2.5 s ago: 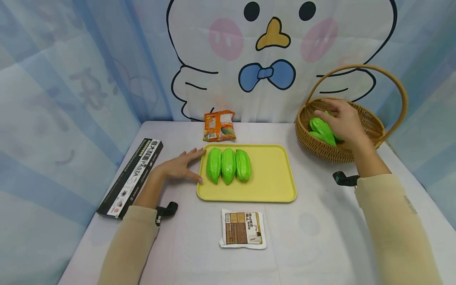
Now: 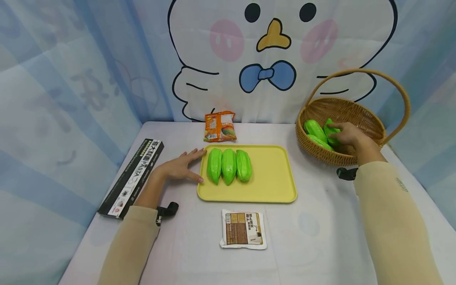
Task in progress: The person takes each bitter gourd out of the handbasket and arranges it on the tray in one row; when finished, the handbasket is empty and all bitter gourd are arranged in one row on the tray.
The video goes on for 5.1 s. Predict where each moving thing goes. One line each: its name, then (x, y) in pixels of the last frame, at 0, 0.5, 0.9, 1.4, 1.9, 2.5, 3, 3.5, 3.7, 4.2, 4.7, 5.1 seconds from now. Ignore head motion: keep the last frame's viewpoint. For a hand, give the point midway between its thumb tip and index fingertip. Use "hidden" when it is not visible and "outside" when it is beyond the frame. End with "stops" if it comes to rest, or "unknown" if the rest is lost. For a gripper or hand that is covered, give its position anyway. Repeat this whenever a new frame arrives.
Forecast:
green bitter gourd: (331, 132) (333, 127) (332, 124) (325, 115) (313, 106) (287, 121) (276, 132) (268, 144) (267, 147) (262, 160) (260, 163) (259, 163)
right hand: (328, 129) (330, 123) (328, 121) (320, 113) (311, 105) (287, 122) (276, 132) (267, 143) (265, 147) (259, 158) (258, 160) (256, 160)

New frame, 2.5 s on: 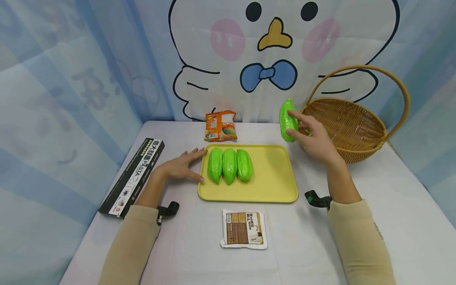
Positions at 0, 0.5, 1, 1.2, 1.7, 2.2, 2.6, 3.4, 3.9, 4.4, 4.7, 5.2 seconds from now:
green bitter gourd: (289, 121) (276, 132) (269, 144) (267, 147) (263, 159) (260, 162) stops
right hand: (288, 122) (277, 132) (268, 143) (266, 146) (260, 158) (259, 160) (257, 160) (257, 160) (261, 150) (269, 136) (280, 126) (296, 115)

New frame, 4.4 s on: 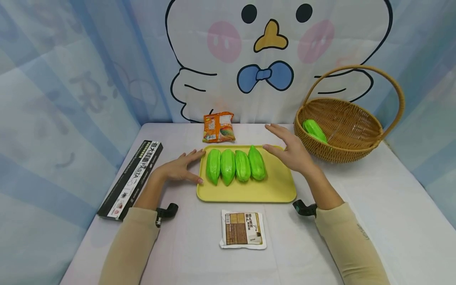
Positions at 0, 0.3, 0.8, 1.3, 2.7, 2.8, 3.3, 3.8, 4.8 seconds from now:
right hand: (266, 137) (277, 126) (293, 115) (306, 110) (318, 113) (317, 116) (311, 125) (311, 126) (314, 118)

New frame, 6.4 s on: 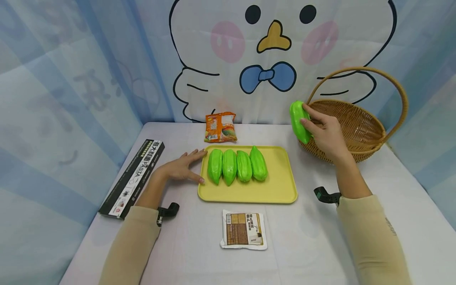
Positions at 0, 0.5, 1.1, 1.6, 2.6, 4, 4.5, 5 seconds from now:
green bitter gourd: (301, 122) (287, 135) (277, 150) (276, 156) (273, 162) stops
right hand: (302, 113) (289, 127) (277, 142) (274, 149) (272, 155) (270, 156) (272, 145) (284, 130)

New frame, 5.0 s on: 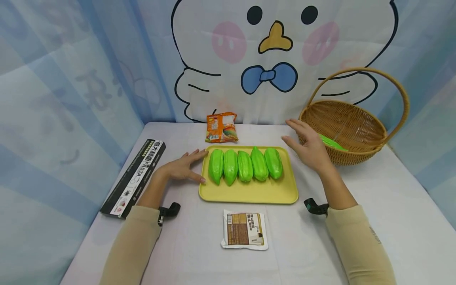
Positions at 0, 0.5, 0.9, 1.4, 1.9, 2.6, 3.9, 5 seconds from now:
right hand: (285, 130) (304, 114) (312, 112) (319, 109) (322, 109) (325, 108) (322, 132) (320, 138)

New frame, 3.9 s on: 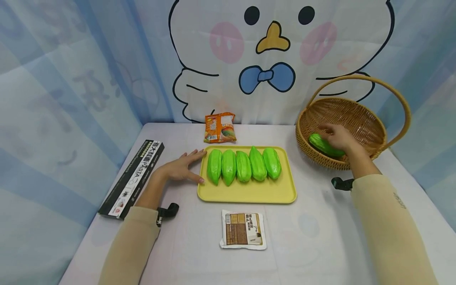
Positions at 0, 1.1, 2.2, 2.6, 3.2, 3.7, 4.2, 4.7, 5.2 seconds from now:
green bitter gourd: (326, 146) (324, 147) (326, 135) (328, 129) (322, 117) (301, 130) (290, 147) (286, 154) (286, 158)
right hand: (320, 131) (318, 137) (323, 125) (325, 120) (323, 108) (303, 120) (290, 138) (285, 146) (285, 149)

